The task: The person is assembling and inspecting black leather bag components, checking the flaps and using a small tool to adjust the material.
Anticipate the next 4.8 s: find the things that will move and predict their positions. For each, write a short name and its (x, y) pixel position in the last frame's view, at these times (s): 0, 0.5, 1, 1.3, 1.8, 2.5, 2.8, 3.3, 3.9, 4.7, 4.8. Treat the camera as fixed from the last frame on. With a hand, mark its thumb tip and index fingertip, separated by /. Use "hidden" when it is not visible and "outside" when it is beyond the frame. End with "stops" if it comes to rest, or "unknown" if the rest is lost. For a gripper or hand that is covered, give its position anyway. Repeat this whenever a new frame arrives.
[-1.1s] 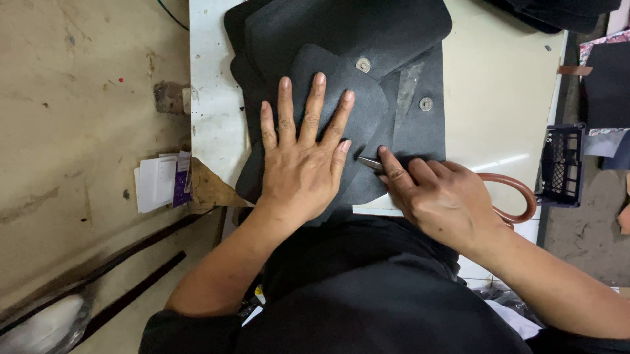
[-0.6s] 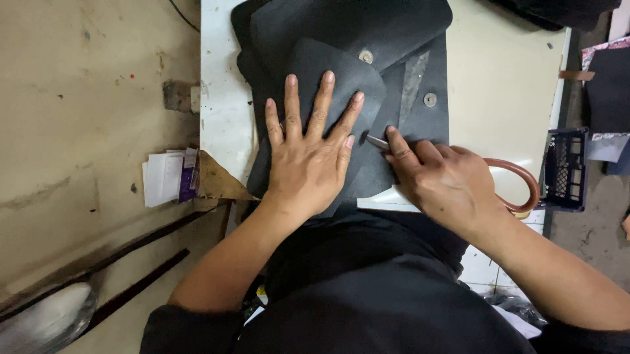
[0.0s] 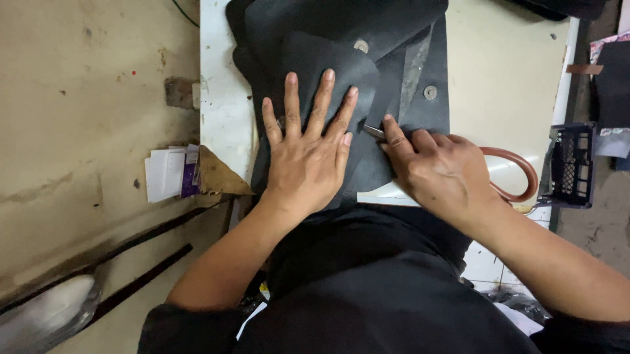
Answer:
scissors with copper-colored handles: (455, 167) (463, 152) (459, 165) (456, 159) (488, 136) (483, 101) stops
black leather flap piece: (323, 113) (323, 110) (319, 120) (317, 118) (317, 124) (320, 141) (364, 94) (385, 105) (335, 99) (352, 88) (349, 83)
left hand: (349, 140)/(354, 91) (349, 139)/(352, 91) (350, 141)/(354, 91) (350, 141)/(354, 92) (324, 142)/(264, 86) (238, 76)/(277, 34) (376, 163)/(376, 112) (381, 164)/(383, 141) (365, 140)/(361, 132) (377, 144)/(381, 147) (377, 147)/(377, 152)
right hand: (387, 150)/(387, 118) (390, 145)/(385, 113) (389, 151)/(388, 118) (388, 144)/(388, 110) (435, 109)/(440, 74) (404, 142)/(387, 128) (386, 149)/(388, 131) (393, 149)/(389, 138) (366, 143)/(365, 142) (393, 150)/(397, 137) (398, 156)/(388, 135)

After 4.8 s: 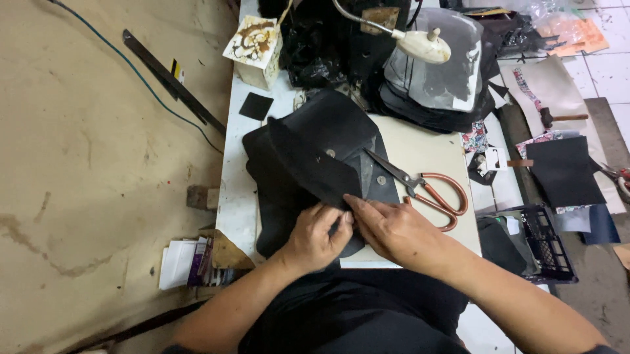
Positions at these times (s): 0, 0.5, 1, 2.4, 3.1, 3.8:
black leather flap piece: (320, 175) (323, 173) (331, 173) (347, 178) (336, 183) (332, 189)
left hand: (345, 215)/(346, 219) (351, 216)/(350, 226) (361, 212)/(355, 218) (368, 201)/(364, 216) (350, 202)/(341, 211) (339, 209)/(337, 218)
right hand: (357, 217)/(348, 205) (364, 214)/(347, 199) (370, 210)/(359, 191) (376, 201)/(368, 197) (361, 206)/(350, 196) (349, 203)/(342, 201)

